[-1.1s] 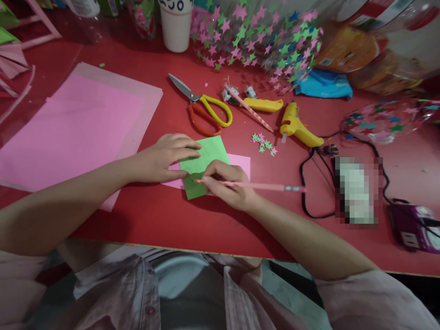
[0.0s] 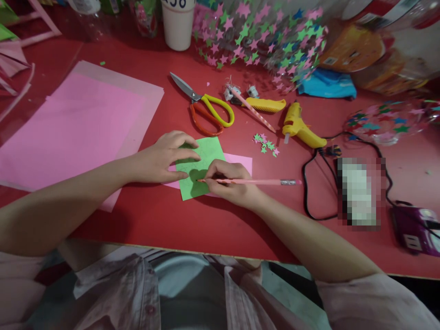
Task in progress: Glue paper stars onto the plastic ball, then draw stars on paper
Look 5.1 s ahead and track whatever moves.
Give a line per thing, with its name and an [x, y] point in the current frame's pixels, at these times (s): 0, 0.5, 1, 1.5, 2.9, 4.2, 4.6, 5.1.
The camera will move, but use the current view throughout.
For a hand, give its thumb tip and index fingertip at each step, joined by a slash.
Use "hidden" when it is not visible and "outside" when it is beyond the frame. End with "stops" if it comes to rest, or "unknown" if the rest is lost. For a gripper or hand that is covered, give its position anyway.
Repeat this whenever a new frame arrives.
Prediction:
pink pencil with eraser: [250, 182] [250, 180] [257, 180] [259, 179] [251, 191] [250, 199] [255, 186] [265, 173]
right hand: [209, 181]/[211, 184] [208, 175]/[211, 178] [214, 180]/[217, 182] [214, 182]/[218, 184] [209, 182]/[211, 184] [209, 188]/[211, 192] [209, 176]/[214, 181] [219, 178]/[220, 178]

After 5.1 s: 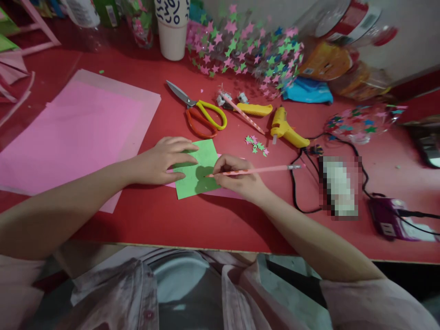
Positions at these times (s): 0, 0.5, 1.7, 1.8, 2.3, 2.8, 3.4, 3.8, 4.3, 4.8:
pink pencil with eraser: [256, 171] [254, 178] [257, 174] [257, 173] [259, 174] [252, 181] [249, 184] [255, 185] [257, 185] [255, 192]
right hand: [216, 176]/[217, 176] [213, 179]/[216, 182] [216, 176]/[219, 177] [217, 176]/[220, 177] [219, 177]/[221, 179] [211, 177]/[215, 180] [209, 178]/[212, 181] [213, 176]/[217, 179] [214, 177]/[220, 179] [213, 183]/[217, 186]

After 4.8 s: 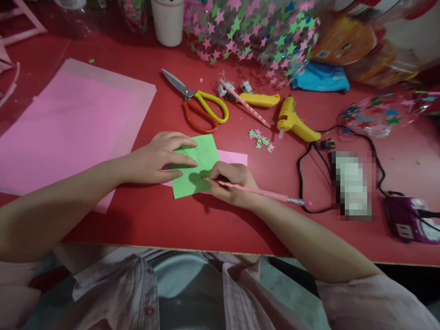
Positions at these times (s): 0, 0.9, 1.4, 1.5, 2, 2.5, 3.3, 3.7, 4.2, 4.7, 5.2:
pink pencil with eraser: [257, 192] [266, 181] [261, 175] [261, 175] [260, 172] [266, 172] [265, 176] [254, 181] [261, 184] [266, 183] [260, 190]
right hand: [211, 181]/[216, 185] [219, 175]/[221, 176] [216, 176]/[218, 179] [216, 175]/[219, 178] [214, 168]/[221, 171] [219, 172]/[225, 172] [217, 175]/[222, 177] [212, 175]/[215, 177] [217, 174]/[221, 177] [219, 173]/[224, 175] [215, 179]/[220, 183]

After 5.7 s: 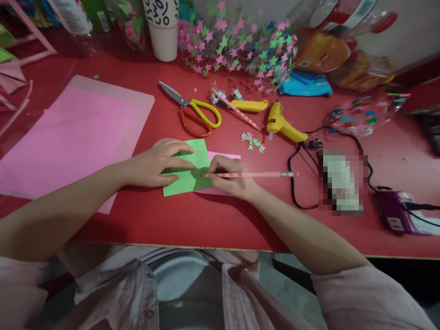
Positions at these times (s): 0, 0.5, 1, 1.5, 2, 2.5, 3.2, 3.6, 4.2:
pink pencil with eraser: [251, 174] [262, 159] [263, 160] [257, 172] [244, 175] [238, 187] [237, 187] [237, 188] [241, 188]
green paper square: [186, 167] [194, 168] [196, 165] [195, 164] [197, 164] stops
left hand: [179, 174]/[194, 169] [187, 178]/[203, 168] [191, 176]/[201, 159] [188, 173]/[199, 159] [189, 175]/[198, 159] [185, 181]/[197, 158] stops
right hand: [211, 175]/[215, 177] [219, 151]/[224, 152] [226, 146]/[228, 152] [217, 158]/[222, 158] [206, 175]/[207, 175] [200, 187]/[204, 191] [199, 185]/[203, 188] [199, 184]/[205, 187] [205, 188]/[209, 190]

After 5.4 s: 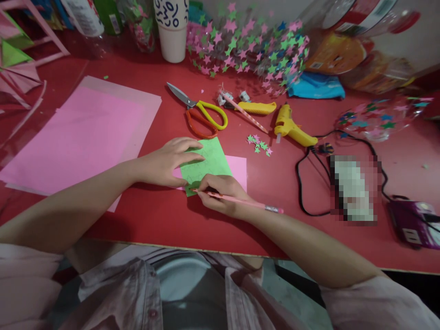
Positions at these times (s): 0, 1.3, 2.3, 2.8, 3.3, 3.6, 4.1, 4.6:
pink pencil with eraser: [239, 201] [244, 206] [252, 192] [248, 191] [248, 190] [250, 191] [256, 189] [249, 194]
right hand: [202, 192]/[204, 196] [207, 194]/[209, 199] [212, 187]/[214, 191] [209, 189]/[212, 193] [209, 184]/[213, 187] [211, 185]/[215, 189] [214, 188]/[219, 189] [208, 188]/[212, 191]

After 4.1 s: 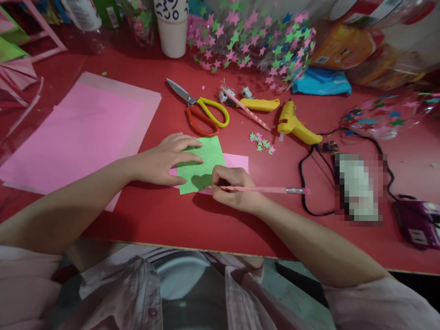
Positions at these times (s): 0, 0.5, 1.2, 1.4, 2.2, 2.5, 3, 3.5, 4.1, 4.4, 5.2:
pink pencil with eraser: [258, 189] [251, 193] [249, 197] [253, 197] [254, 200] [250, 204] [261, 185] [258, 189] [255, 188] [255, 187] [263, 188]
right hand: [215, 187]/[220, 188] [208, 187]/[213, 190] [210, 187]/[213, 189] [211, 186]/[216, 189] [213, 189]/[215, 192] [211, 190]/[214, 195] [213, 177]/[217, 183] [216, 185]/[216, 189] [214, 182]/[218, 186] [214, 180]/[218, 184] [221, 185]/[223, 187]

